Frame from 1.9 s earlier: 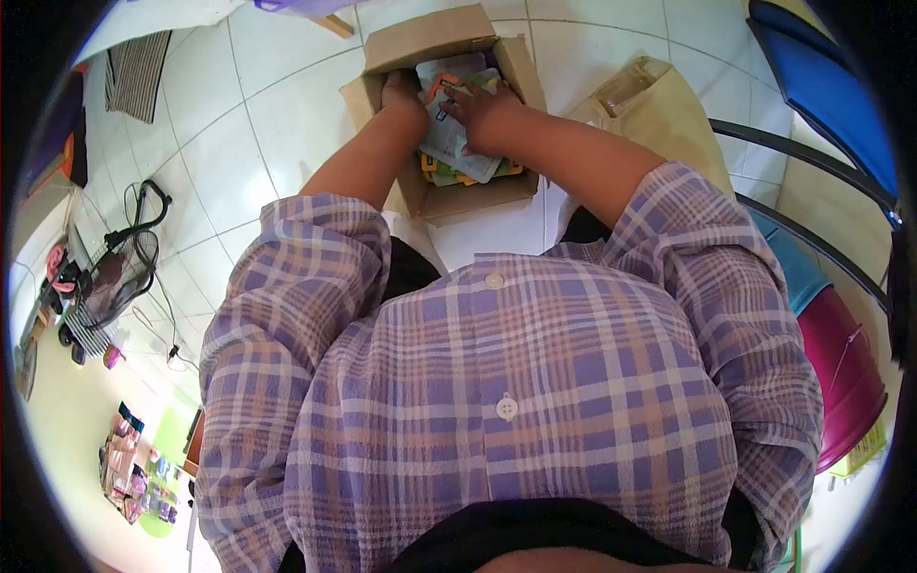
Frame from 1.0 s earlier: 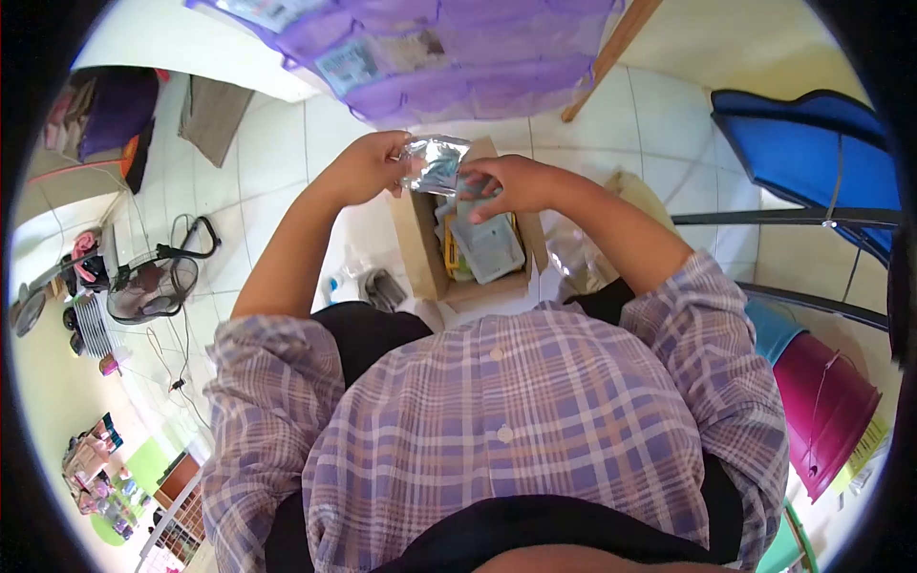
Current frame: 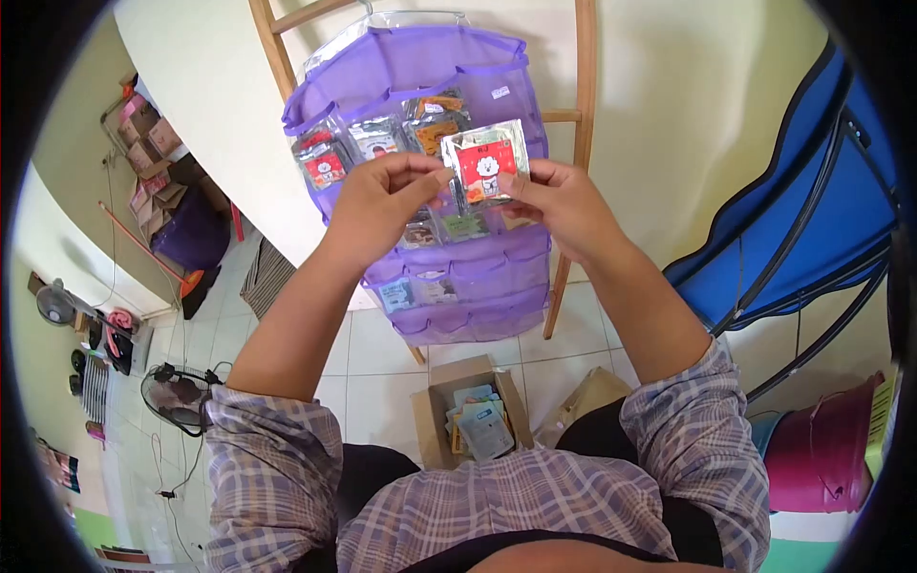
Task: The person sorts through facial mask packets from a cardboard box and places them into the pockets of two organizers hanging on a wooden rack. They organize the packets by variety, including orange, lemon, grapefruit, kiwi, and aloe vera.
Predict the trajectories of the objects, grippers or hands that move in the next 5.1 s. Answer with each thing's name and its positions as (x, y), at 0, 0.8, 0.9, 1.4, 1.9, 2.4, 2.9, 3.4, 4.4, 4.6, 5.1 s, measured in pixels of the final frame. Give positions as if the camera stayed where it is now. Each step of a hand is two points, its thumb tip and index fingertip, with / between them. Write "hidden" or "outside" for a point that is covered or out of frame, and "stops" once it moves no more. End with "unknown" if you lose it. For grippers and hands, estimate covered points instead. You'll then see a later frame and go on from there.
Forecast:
red and silver foil sachet: (486, 163) (300, 102) (292, 100) (306, 101) (306, 121) (312, 126) hidden hidden hidden hidden hidden
left hand: (445, 181)/(445, 169) (274, 109)/(271, 107) (273, 105)/(271, 98) (281, 102)/(288, 94) (282, 118)/(291, 113) (283, 122)/(294, 120) unknown
right hand: (500, 178)/(491, 179) (334, 107)/(328, 78) (312, 96)/(307, 81) (320, 84)/(321, 85) (328, 98)/(322, 98) (327, 98)/(325, 99) unknown

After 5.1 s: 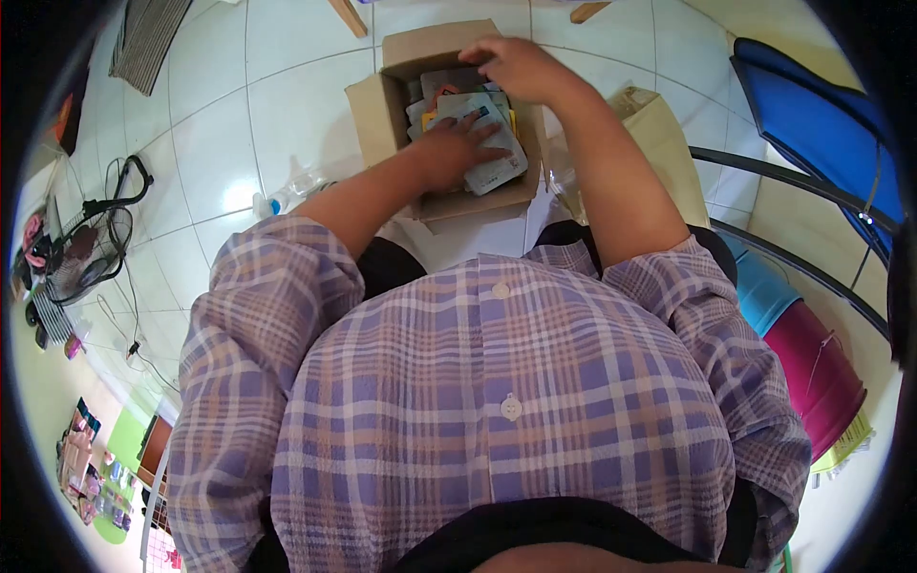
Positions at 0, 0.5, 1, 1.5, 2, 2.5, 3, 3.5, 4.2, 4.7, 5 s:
open cardboard box: (453, 122) (453, 122) (453, 122) (453, 122) (453, 122) (453, 122) (453, 122) (453, 122) (461, 126) (353, 137) (261, 139)
beige pocket organizer: (645, 158) (645, 158) (645, 158) (645, 158) (645, 158) (645, 158) (645, 158) (645, 158) (645, 158) (645, 158) (657, 177)
light blue blueberry mask packet: (483, 143) (458, 100) (457, 101) hidden hidden hidden hidden hidden hidden hidden hidden
stack of yellow orange-mask packets: hidden (477, 159) (507, 158) (471, 88) (459, 71) (461, 72) (436, 78) (429, 81) (220, 133) stops
bunch of green and yellow mask packets: hidden (441, 181) (441, 181) (441, 181) (464, 123) (464, 114) (440, 109) (431, 112) (241, 145) stops
left hand: (458, 167)/(504, 146) (448, 74)/(449, 73) (489, 160)/(486, 107) (450, 105)/(463, 75) (427, 87)/(424, 75) (436, 89)/(431, 70) (476, 178)/(479, 158) (473, 161)/(483, 153) (413, 143)/(398, 146) (285, 164)/(292, 161) (220, 178)/(225, 175)
right hand: (487, 75)/(467, 60) (483, 42)/(479, 37) (503, 49)/(510, 35) (497, 48)/(506, 42) (465, 166)/(463, 129) (463, 149)/(434, 125) (465, 101)/(456, 85) (461, 93)/(459, 78) (631, 80)/(651, 81) (681, 236)/(678, 247) (666, 258)/(659, 268)

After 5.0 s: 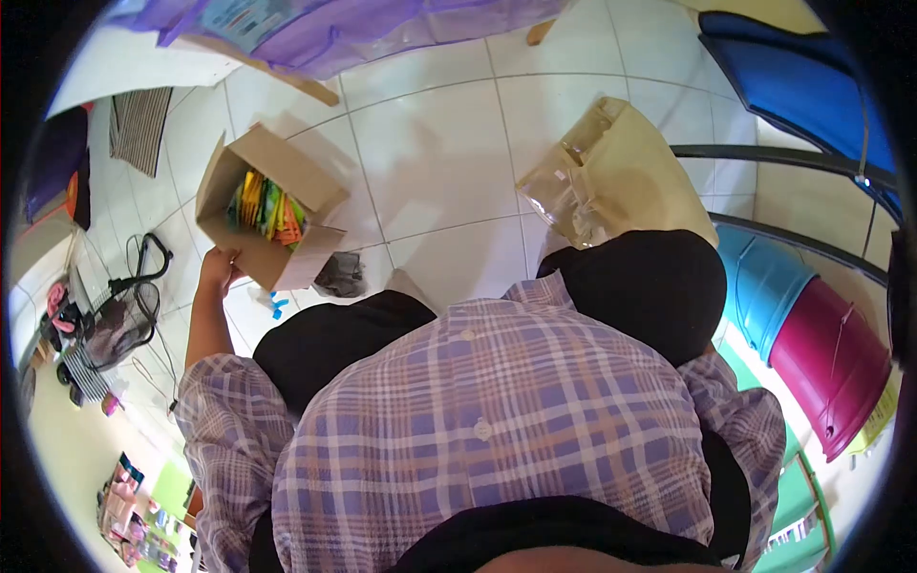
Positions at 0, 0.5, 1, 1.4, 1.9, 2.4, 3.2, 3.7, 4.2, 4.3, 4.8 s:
open cardboard box: (268, 208) (241, 243) stops
beige pocket organizer: (616, 179) (623, 189) (669, 214) (581, 111) outside hidden hidden (738, 18) (655, 186) (656, 189) (648, 175)
left hand: (237, 245)/(242, 243) (455, 213)/(475, 153) (580, 149)/(614, 137) outside unknown
right hand: (662, 255)/(659, 266) (688, 257)/(670, 260) (785, 300)/(759, 260) (729, 154)/(825, 142) unknown

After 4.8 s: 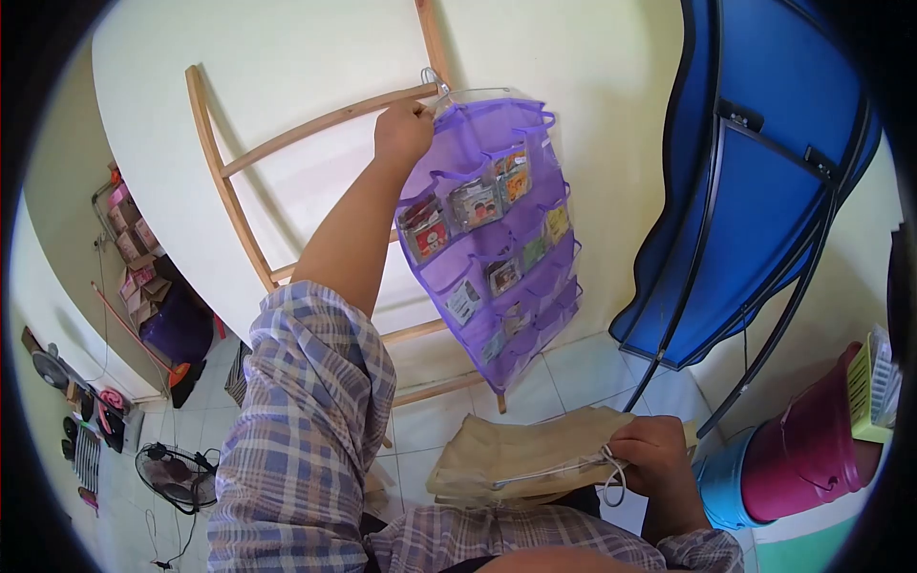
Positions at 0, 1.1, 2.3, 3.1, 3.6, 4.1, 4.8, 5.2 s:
purple pocket organizer: (491, 241) (525, 230) stops
beige pocket organizer: (537, 458) (481, 369) (384, 265) (413, 290) (397, 294) stops
left hand: (431, 110)/(425, 114) (343, 375)/(336, 335) (386, 461)/(378, 457) (418, 493)/(406, 492) unknown
right hand: (596, 472)/(608, 452) (444, 332)/(467, 316) (302, 156)/(320, 135) (395, 137)/(399, 123) unknown

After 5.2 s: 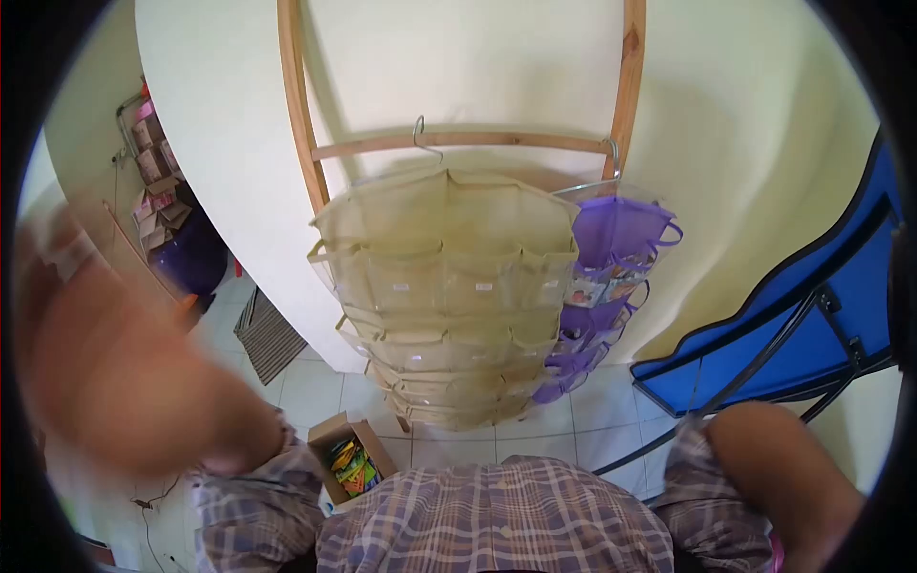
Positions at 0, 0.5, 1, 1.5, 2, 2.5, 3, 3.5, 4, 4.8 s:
open cardboard box: (351, 461) (351, 461) (351, 461) (351, 461) (351, 461) (402, 459) (399, 457) (390, 456) (381, 448) (363, 421)
beige pocket organizer: (444, 298) (446, 307) (455, 311) (393, 318) stops
stack of yellow orange-mask packets: (345, 457) (345, 457) (345, 457) (345, 457) (345, 457) (345, 457) (345, 457) (400, 448) (402, 446) (431, 462)
left hand: (99, 236)/(63, 149) (416, 133)/(414, 128) (361, 225)/(355, 196) (359, 477)/(347, 481) (406, 500)/(401, 486) (439, 480)/(437, 474) (407, 463)/(400, 458) (398, 459)/(386, 443) (403, 461)/(403, 460) (429, 469)/(415, 473)

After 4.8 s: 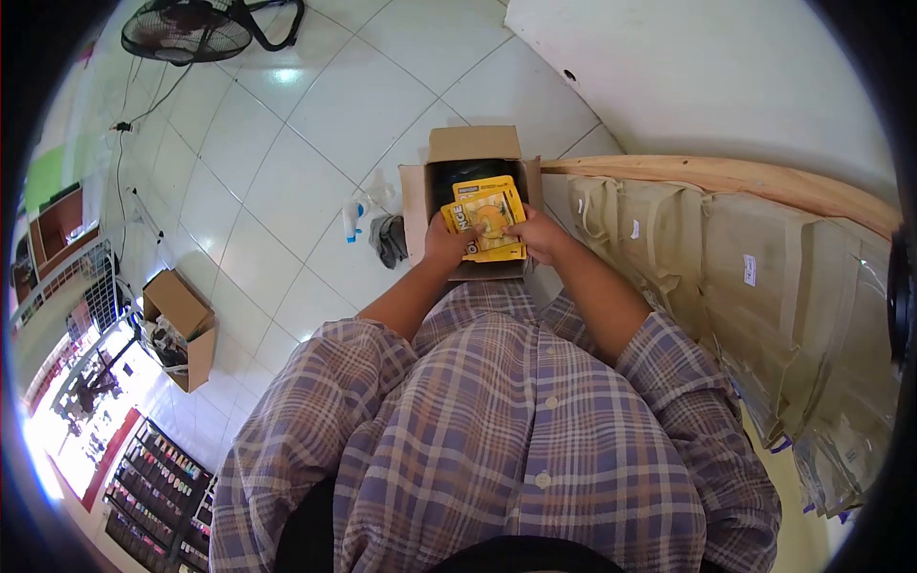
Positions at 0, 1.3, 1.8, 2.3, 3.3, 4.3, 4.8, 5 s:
stack of yellow orange-mask packets: (486, 221) (527, 287) (628, 409) (692, 433) (679, 500) (685, 509) (686, 512) (696, 526)
left hand: (477, 228)/(458, 214) (444, 222)/(447, 210) (488, 174)/(494, 145) (624, 169)/(618, 164) (635, 285)/(637, 255) (623, 279)/(621, 258) (570, 307)/(583, 273) (568, 306)/(579, 285)
right hand: (500, 225)/(497, 211) (516, 245)/(475, 249) (603, 263)/(579, 226) (667, 281)/(646, 243) (651, 301)/(665, 249) (622, 301)/(624, 271) (595, 313)/(607, 272) (612, 313)/(625, 275)

